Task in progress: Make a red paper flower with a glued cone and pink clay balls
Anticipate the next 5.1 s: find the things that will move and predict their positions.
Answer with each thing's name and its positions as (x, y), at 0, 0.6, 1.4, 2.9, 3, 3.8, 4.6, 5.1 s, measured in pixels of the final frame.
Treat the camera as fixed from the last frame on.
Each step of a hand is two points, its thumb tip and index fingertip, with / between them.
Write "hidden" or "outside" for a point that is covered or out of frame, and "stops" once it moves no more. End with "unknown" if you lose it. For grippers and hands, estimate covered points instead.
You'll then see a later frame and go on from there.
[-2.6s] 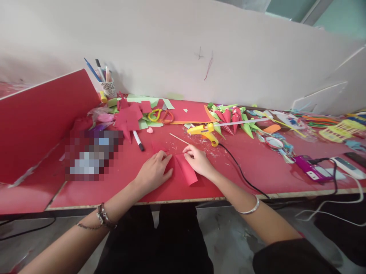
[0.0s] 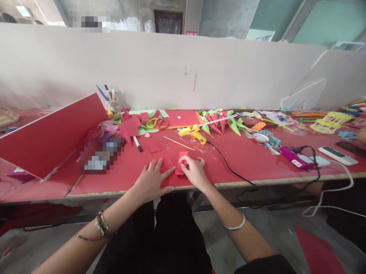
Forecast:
red paper strip: (182, 163) (197, 170) (137, 116) (136, 119) stops
left hand: (172, 187)/(175, 167) (166, 201)/(178, 169) (160, 172)/(157, 158) (163, 175)/(164, 179) (162, 172)/(162, 178) (159, 169)/(156, 175) (158, 173)/(169, 162) (153, 174)/(169, 161)
right hand: (183, 164)/(180, 164) (198, 169)/(193, 170) (136, 113)/(134, 109) (183, 173)/(179, 174) (182, 169)/(181, 172) (180, 162)/(185, 169) (181, 162)/(185, 168) (180, 162)/(180, 163)

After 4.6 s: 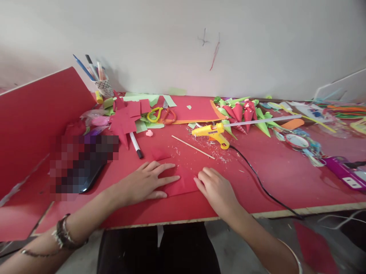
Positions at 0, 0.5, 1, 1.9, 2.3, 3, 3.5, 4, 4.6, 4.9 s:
red paper sheet folded into a triangle: (182, 181) (181, 183) (183, 181) (184, 182) (182, 183) (175, 172) (170, 141) (169, 137) (174, 138) (174, 140)
left hand: (167, 194)/(180, 178) (159, 196)/(181, 178) (158, 197)/(181, 177) (158, 200)/(177, 168) (165, 197)/(175, 182) (171, 192)/(171, 188) (153, 146)/(157, 146) (162, 142)/(162, 145) (171, 146)/(172, 156) (169, 148)/(168, 157)
right hand: (197, 176)/(201, 185) (197, 178)/(196, 178) (170, 227)/(167, 199) (217, 198)/(213, 189) (193, 190)/(190, 171) (192, 182)/(183, 183) (189, 144)/(193, 144) (181, 144)/(188, 147) (177, 146)/(176, 150) (177, 148)/(176, 151)

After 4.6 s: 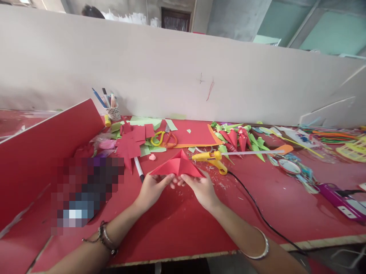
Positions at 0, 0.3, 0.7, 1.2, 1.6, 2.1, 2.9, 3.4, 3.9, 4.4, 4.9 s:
red paper sheet folded into a triangle: (178, 166) (179, 168) (181, 172) (176, 175) (172, 178) (171, 175) (176, 173) (172, 181) (174, 188) (172, 188) (172, 192)
left hand: (175, 174)/(176, 183) (174, 176)/(172, 184) (175, 180)/(175, 184) (176, 184)/(179, 183) (178, 186)/(176, 183) (175, 178)/(171, 186) (171, 173)/(171, 176) (176, 179)/(182, 184) (180, 185)/(185, 194) (177, 180)/(170, 200) (175, 177)/(178, 201)
right hand: (182, 174)/(180, 178) (182, 176)/(180, 179) (179, 181)/(178, 181) (180, 181)/(178, 175) (178, 182)/(177, 177) (177, 181)/(177, 182) (179, 179)/(179, 183) (178, 181)/(180, 194) (180, 179)/(181, 194) (181, 179)/(184, 197) (175, 184)/(179, 201)

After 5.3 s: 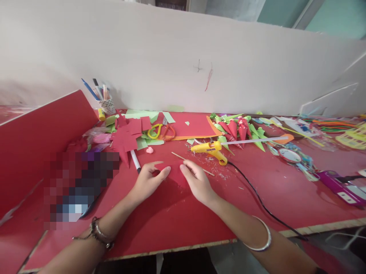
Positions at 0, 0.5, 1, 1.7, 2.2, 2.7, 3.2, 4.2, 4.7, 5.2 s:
red paper sheet folded into a triangle: (174, 175) (173, 183) (173, 178) (173, 184) (171, 183) (175, 179) (175, 177) (172, 169) (171, 170) (171, 179)
left hand: (169, 166)/(165, 178) (173, 174)/(167, 182) (171, 170)/(166, 180) (172, 169)/(165, 181) (169, 167)/(166, 177) (172, 171)/(171, 183) (177, 174)/(171, 184) (170, 173)/(177, 184) (178, 175)/(176, 190) (173, 173)/(171, 174)
right hand: (181, 166)/(183, 176) (173, 177)/(178, 185) (177, 170)/(181, 181) (177, 178)/(172, 169) (180, 172)/(178, 171) (179, 170)/(182, 169) (180, 168)/(181, 168) (179, 169)/(181, 174) (178, 170)/(177, 169) (175, 174)/(176, 183)

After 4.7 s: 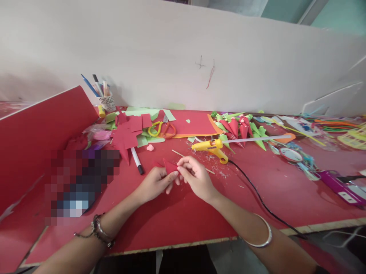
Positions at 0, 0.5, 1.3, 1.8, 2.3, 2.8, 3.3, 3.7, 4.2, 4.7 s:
red paper sheet folded into a triangle: (172, 167) (172, 177) (175, 173) (172, 176) (167, 191) (175, 173) (181, 165) (185, 181) (188, 193) (187, 195)
small red paper triangle: hidden hidden hidden hidden hidden hidden (164, 178) (158, 168) (164, 178) (161, 181)
left hand: (179, 173)/(177, 187) (174, 170)/(172, 171) (170, 166)/(165, 180) (176, 179)/(167, 185) (172, 169)/(162, 185) (173, 176)/(170, 194) (163, 185)/(158, 191) (158, 174)/(161, 158) (161, 186)/(162, 185) (158, 174)/(159, 168)
right hand: (179, 168)/(178, 167) (176, 172)/(177, 181) (175, 173)/(174, 186) (170, 180)/(177, 192) (170, 181)/(182, 193) (178, 169)/(185, 184) (185, 161)/(191, 175) (186, 178)/(182, 178) (194, 192)/(184, 186) (193, 191)/(193, 192)

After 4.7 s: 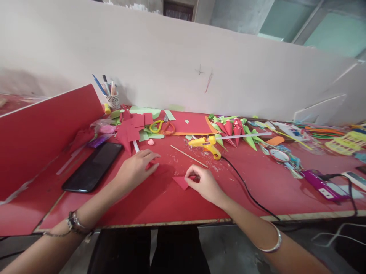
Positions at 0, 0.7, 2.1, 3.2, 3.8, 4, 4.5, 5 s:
red paper sheet folded into a triangle: (182, 182) (173, 185) (181, 189) (179, 188) (178, 186) (178, 184) (177, 179) (179, 179)
thin wooden skewer: (189, 156) (189, 156) (183, 187) (179, 184) (179, 184) stops
left hand: (157, 163)/(158, 159) (166, 190)/(168, 181) (173, 190)/(177, 189) (173, 188)/(172, 192) (175, 185)/(174, 188) (174, 185)/(172, 188) (174, 182)/(173, 185) (175, 184)/(173, 189)
right hand: (187, 179)/(187, 180) (180, 184)/(179, 182) (190, 188)/(186, 189) (183, 187)/(184, 189) (182, 185)/(185, 190) (181, 184)/(182, 187) (181, 182)/(182, 186) (181, 180)/(180, 183)

